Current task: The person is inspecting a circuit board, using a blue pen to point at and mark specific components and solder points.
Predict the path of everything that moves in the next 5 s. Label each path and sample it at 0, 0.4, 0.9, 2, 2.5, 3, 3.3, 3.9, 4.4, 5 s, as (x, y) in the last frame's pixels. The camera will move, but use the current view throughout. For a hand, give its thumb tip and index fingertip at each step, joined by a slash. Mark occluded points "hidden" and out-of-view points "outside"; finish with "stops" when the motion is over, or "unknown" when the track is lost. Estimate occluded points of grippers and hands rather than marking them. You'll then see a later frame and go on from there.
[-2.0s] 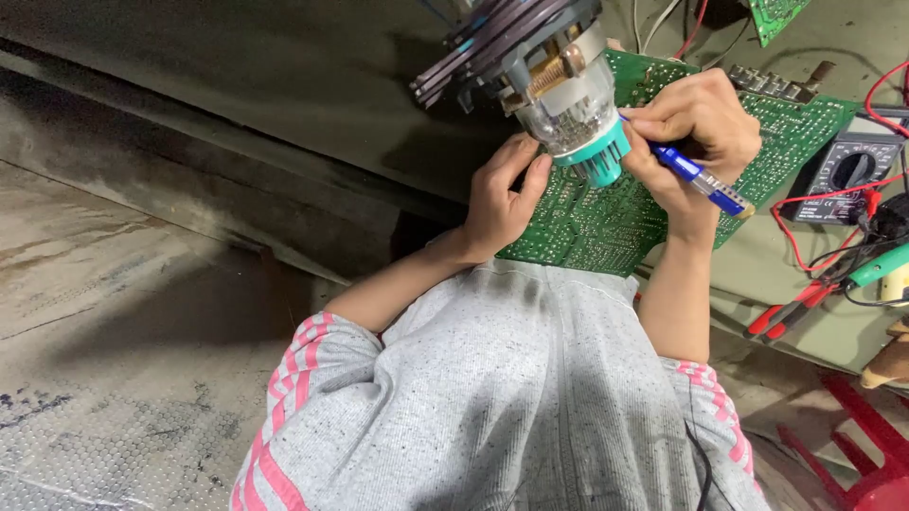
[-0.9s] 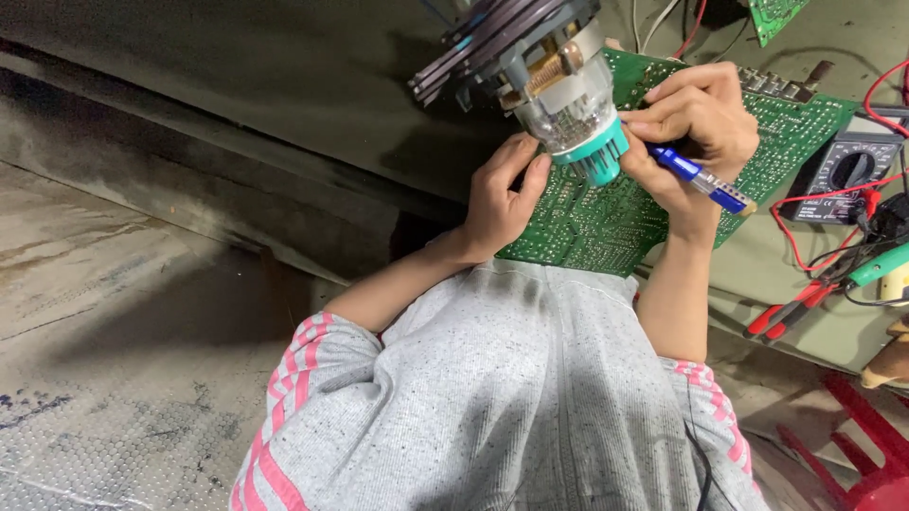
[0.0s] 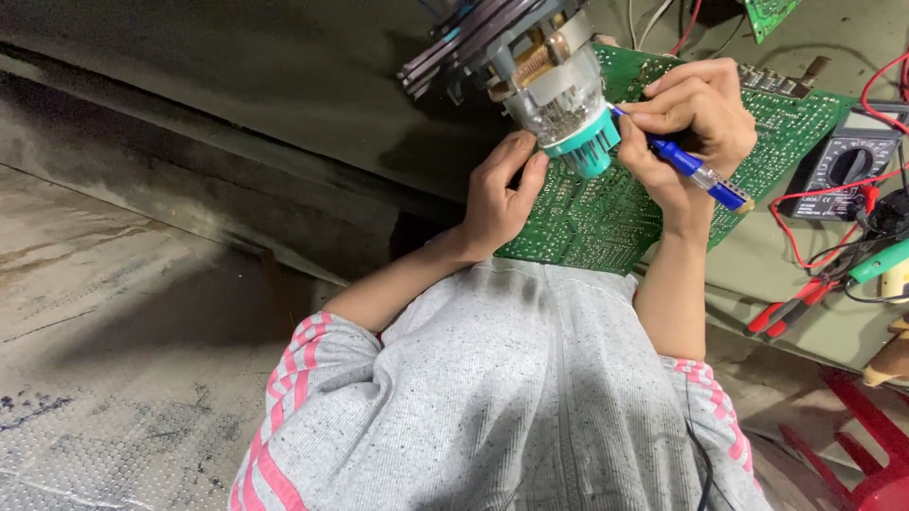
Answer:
blue pen-shaped tester screwdriver: (680, 159) (678, 159) (678, 158) (674, 162) (676, 164) (676, 172) (664, 169) (656, 163) (664, 169) (656, 171)
left hand: (543, 161)/(542, 142) (542, 162)/(545, 146) (542, 161)/(547, 152) (545, 165)/(542, 138) (547, 165)/(545, 135) (544, 165)/(542, 127) (542, 165)/(542, 123) (538, 162)/(537, 116) stops
right hand: (623, 125)/(648, 136) (623, 127)/(646, 138) (619, 121)/(643, 135) (619, 125)/(641, 136) (617, 133)/(633, 138) (612, 140)/(635, 143) (602, 152)/(627, 151) (599, 127)/(614, 138) (605, 130)/(618, 137) (597, 137)/(603, 143)

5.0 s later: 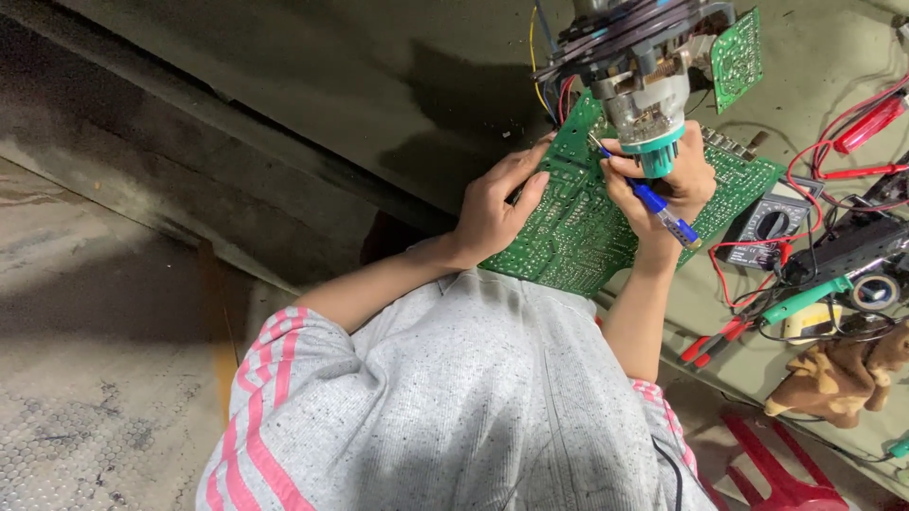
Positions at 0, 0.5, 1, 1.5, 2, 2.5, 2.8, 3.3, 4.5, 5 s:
blue pen-shaped tester screwdriver: (648, 194) (645, 195) (641, 194) (650, 193) (653, 192) (651, 190) (652, 190) (674, 205) (670, 210) (653, 209)
left hand: (547, 175)/(551, 134) (545, 176)/(550, 136) (549, 174)/(553, 134) (549, 174)/(554, 134) (547, 172)/(554, 132) (545, 170)/(551, 131) (549, 171)/(553, 130) (549, 172)/(553, 132) (529, 172)/(536, 159) (556, 160)/(556, 163)
right hand: (602, 160)/(607, 165) (596, 171)/(607, 165) (596, 163)/(602, 165) (606, 157)/(612, 163) (608, 152)/(618, 161) (603, 152)/(615, 158) (604, 150)/(620, 164) (640, 154)/(650, 168) (660, 158)/(662, 174) (637, 160)/(646, 183)

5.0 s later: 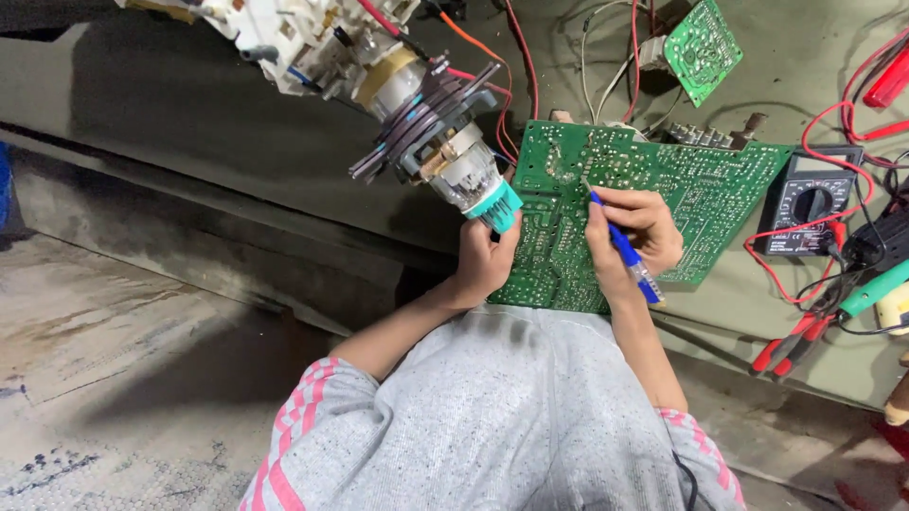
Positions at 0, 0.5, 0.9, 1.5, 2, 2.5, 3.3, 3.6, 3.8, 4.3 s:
blue pen-shaped tester screwdriver: (622, 244) (595, 218) (593, 227) (586, 229) (586, 232) (589, 232) (552, 234) (543, 232) (560, 233) (556, 234)
right hand: (594, 199)/(610, 219) (571, 171)/(582, 195) (570, 176)/(578, 200) (566, 177)/(575, 201) (570, 179)/(576, 203) (569, 180)/(577, 204) (549, 178)/(547, 199) (541, 180)/(542, 207) (556, 184)/(550, 200) (539, 188)/(544, 199)

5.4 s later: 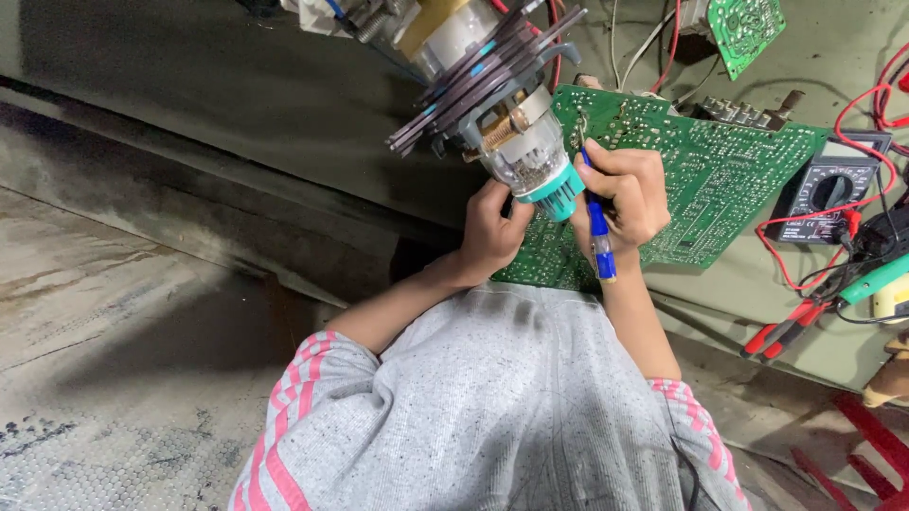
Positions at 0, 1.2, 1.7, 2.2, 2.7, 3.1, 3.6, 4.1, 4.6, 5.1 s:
blue pen-shaped tester screwdriver: (595, 207) (613, 207) (612, 207) (616, 209) (614, 211) (614, 209) (611, 210) stops
left hand: (528, 192)/(537, 173) (526, 191)/(537, 177) (527, 193)/(538, 179) (528, 193)/(538, 171) (528, 188)/(541, 176) (527, 189)/(537, 182) (529, 191)/(538, 176) (553, 199)/(533, 169) (546, 196)/(539, 158) (544, 197)/(539, 157)
right hand: (582, 150)/(578, 170) (590, 146)/(594, 166) (588, 142)/(595, 165) (589, 144)/(596, 167) (586, 146)/(590, 168) (583, 146)/(591, 165) (584, 150)/(591, 173) (580, 156)/(589, 176) (583, 150)/(589, 172) (578, 149)/(584, 169)

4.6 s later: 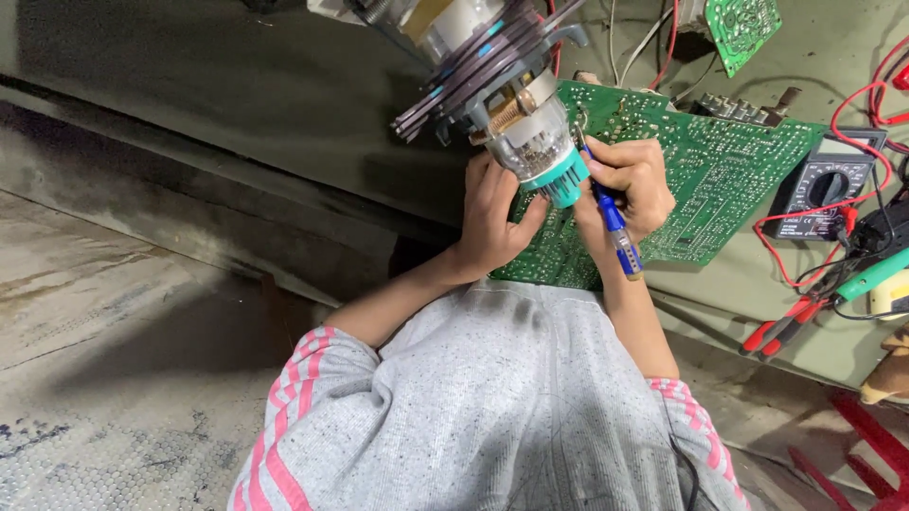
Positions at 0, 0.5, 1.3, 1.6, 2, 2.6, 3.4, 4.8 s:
blue pen-shaped tester screwdriver: (606, 206) (605, 204) (618, 205) (620, 202) (624, 198) (620, 195) stops

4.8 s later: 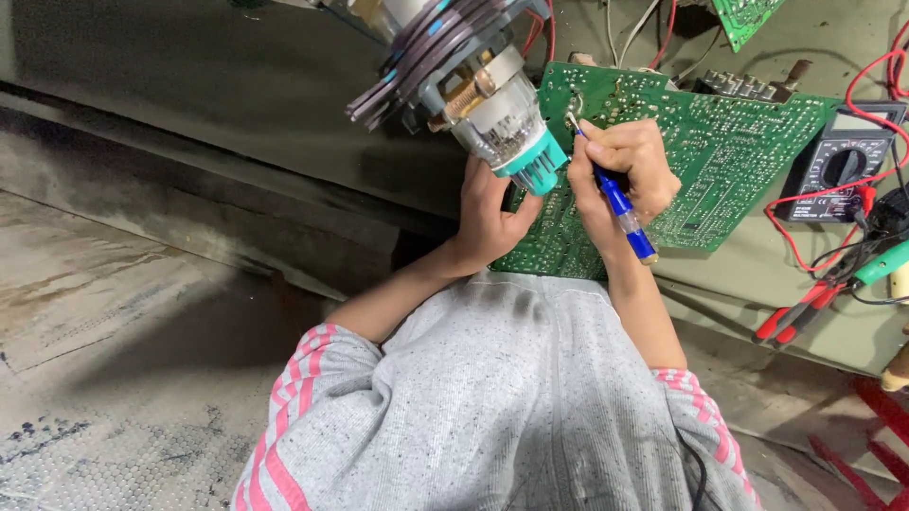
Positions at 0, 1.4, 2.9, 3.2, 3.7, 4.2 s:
blue pen-shaped tester screwdriver: (612, 192) (647, 172) (621, 193) (613, 197) (604, 203) (580, 210)
right hand: (579, 129)/(589, 150) (587, 125)/(606, 139) (582, 131)/(592, 151) (575, 133)/(584, 156) (557, 141)/(572, 161) (551, 155)/(564, 168)

